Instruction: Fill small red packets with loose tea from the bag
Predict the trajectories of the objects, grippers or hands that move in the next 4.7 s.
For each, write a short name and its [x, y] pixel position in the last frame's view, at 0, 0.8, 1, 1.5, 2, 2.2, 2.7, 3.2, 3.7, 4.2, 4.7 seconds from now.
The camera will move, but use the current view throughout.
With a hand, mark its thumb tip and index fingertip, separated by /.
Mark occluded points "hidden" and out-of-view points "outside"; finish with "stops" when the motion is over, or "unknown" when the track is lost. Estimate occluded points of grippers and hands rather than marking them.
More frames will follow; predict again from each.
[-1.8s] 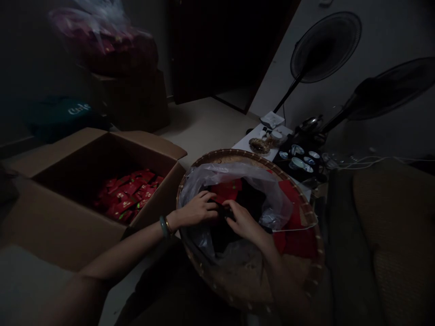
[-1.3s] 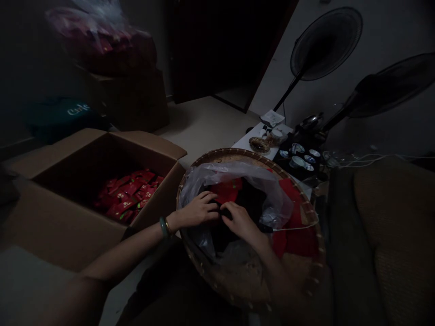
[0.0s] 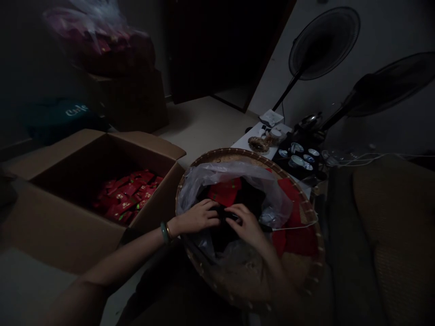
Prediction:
small red tea packet: hidden hidden hidden hidden hidden [216, 213] [228, 212] [226, 218] [227, 219] [227, 212] [227, 218]
left hand: [216, 224]/[219, 224] [214, 225]/[217, 224] [215, 223]/[218, 222] [217, 221]/[221, 220] [216, 221]/[219, 221] [218, 220]/[222, 205] [231, 223]/[229, 212] [227, 231]/[228, 214] [228, 231]/[230, 215] [225, 227]/[226, 213] [227, 231]/[229, 218]
right hand: [229, 217]/[224, 209] [224, 223]/[220, 221] [226, 217]/[223, 218] [239, 207]/[239, 200] [224, 222]/[222, 222] [224, 217]/[221, 219] [233, 214]/[232, 205] [233, 214]/[226, 207] [234, 215]/[227, 210] [240, 205]/[239, 202] [232, 209]/[229, 211]

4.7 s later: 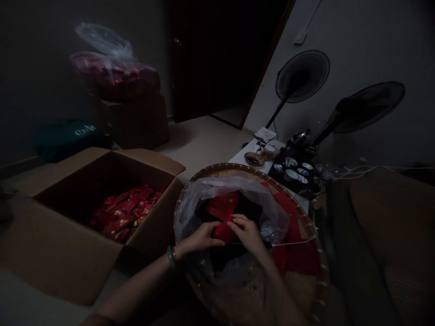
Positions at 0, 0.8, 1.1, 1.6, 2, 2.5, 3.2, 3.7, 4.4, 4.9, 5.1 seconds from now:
small red tea packet: [224, 232] [227, 230] [227, 228] [225, 237] [226, 232] [222, 226] [238, 234] [235, 234] [236, 231] [237, 235] [237, 235]
black corded heat-sealing tongs: [243, 239] [243, 239] [243, 239] [243, 239] [243, 239] [245, 237] [256, 225] [254, 223] [256, 222] [252, 220] [252, 221]
left hand: [225, 245]/[227, 232] [231, 242]/[230, 229] [228, 229]/[228, 227] [227, 224]/[225, 227] [234, 235]/[233, 230] [230, 226]/[227, 223] [247, 235]/[244, 230] [230, 219]/[241, 225] [233, 219]/[241, 226] stops
right hand: [229, 222]/[227, 224] [232, 229]/[233, 235] [235, 222]/[238, 210] [233, 222]/[233, 223] [239, 219]/[236, 216] [245, 242]/[240, 228] [247, 223]/[244, 216] [245, 223]/[242, 216] [250, 222]/[246, 216] [244, 221]/[242, 215] [245, 221]/[242, 215]

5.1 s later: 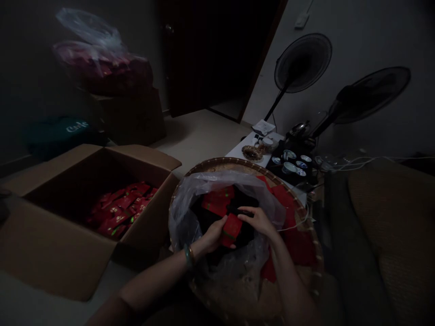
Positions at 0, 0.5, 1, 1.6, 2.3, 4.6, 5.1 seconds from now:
small red tea packet: [231, 230] [231, 229] [223, 226] [221, 232] [161, 212] hidden hidden
small red tea packet: hidden hidden hidden hidden hidden [225, 212] [217, 217]
black corded heat-sealing tongs: [246, 216] [246, 214] [253, 217] [255, 234] stops
left hand: [228, 215]/[236, 223] [228, 214]/[235, 223] [221, 214]/[226, 220] [223, 216]/[226, 218] [208, 214]/[212, 212] [223, 222]/[225, 211] [218, 212]/[218, 212]
right hand: [239, 216]/[237, 210] [239, 215]/[237, 206] [246, 219]/[248, 209] [227, 219]/[228, 222] [217, 203]/[216, 189] [229, 208]/[227, 207] [226, 208]/[227, 197]

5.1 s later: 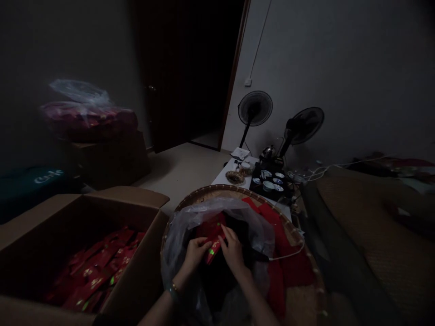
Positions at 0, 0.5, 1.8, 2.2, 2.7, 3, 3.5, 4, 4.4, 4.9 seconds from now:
small red tea packet: [213, 249] [212, 249] [212, 239] [214, 242] [217, 253] [215, 253] hidden hidden hidden hidden
left hand: [214, 243]/[213, 244] [211, 243]/[211, 240] [203, 237]/[205, 235] [208, 245]/[211, 242] [210, 260]/[213, 267] [210, 262]/[213, 253] [215, 278]/[219, 250] [209, 267]/[213, 246] [211, 263]/[214, 256] [207, 254]/[209, 254]
right hand: [221, 237]/[219, 225] [220, 236]/[218, 226] [222, 234]/[221, 236] [218, 243]/[216, 241] [225, 246]/[220, 249] [227, 249]/[219, 250] [219, 257]/[213, 261] [225, 291]/[219, 259] [227, 295]/[216, 270] [226, 279]/[221, 261]

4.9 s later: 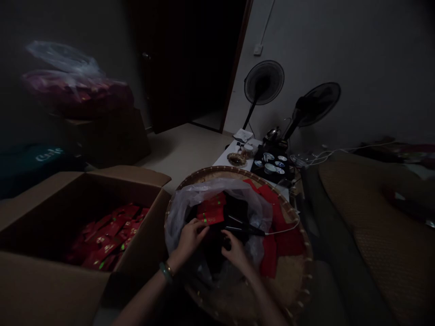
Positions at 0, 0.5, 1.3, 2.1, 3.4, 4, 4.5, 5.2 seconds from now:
small red tea packet: hidden hidden [209, 228] [208, 230] [205, 229] [215, 231] [218, 235] [214, 243]
left hand: [207, 227]/[209, 227] [197, 230]/[203, 226] [207, 233]/[217, 225] [205, 235]/[214, 227] [205, 234]/[208, 221] [216, 244]/[212, 240] [218, 246]/[218, 244] [221, 236]/[221, 237]
right hand: [224, 248]/[220, 234] [228, 238]/[225, 231] [225, 228]/[219, 220] [218, 237]/[211, 229] [212, 243]/[210, 242] [225, 225]/[225, 227] [222, 220]/[222, 222] [221, 231]/[224, 238]

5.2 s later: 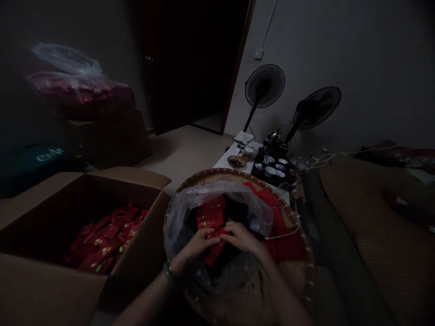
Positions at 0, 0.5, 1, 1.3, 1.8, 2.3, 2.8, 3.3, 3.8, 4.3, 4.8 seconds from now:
small red tea packet: [214, 247] [214, 243] [217, 245] [219, 247] [221, 249] [219, 248] [217, 242] [228, 242] [231, 242] [229, 238] [227, 241]
black corded heat-sealing tongs: [256, 235] [256, 235] [256, 235] [256, 235] [256, 235] [256, 235] [245, 232] [250, 227] [247, 226] [244, 222] [241, 222]
left hand: [221, 240]/[221, 241] [217, 226]/[214, 233] [217, 229]/[214, 227] [218, 230]/[214, 222] [221, 232]/[217, 230] [224, 239]/[224, 234] [224, 238]/[224, 235] [238, 240]/[234, 237] [241, 240]/[239, 237] [228, 222]/[229, 218] [226, 219]/[227, 220]
right hand: [221, 235]/[224, 242] [221, 229]/[223, 231] [219, 230]/[221, 231] [219, 230]/[221, 230] [221, 232]/[222, 231] [219, 229]/[219, 231] [243, 238]/[239, 222] [247, 234]/[242, 220] [241, 232]/[237, 222] [238, 227]/[234, 220] [235, 226]/[231, 219]

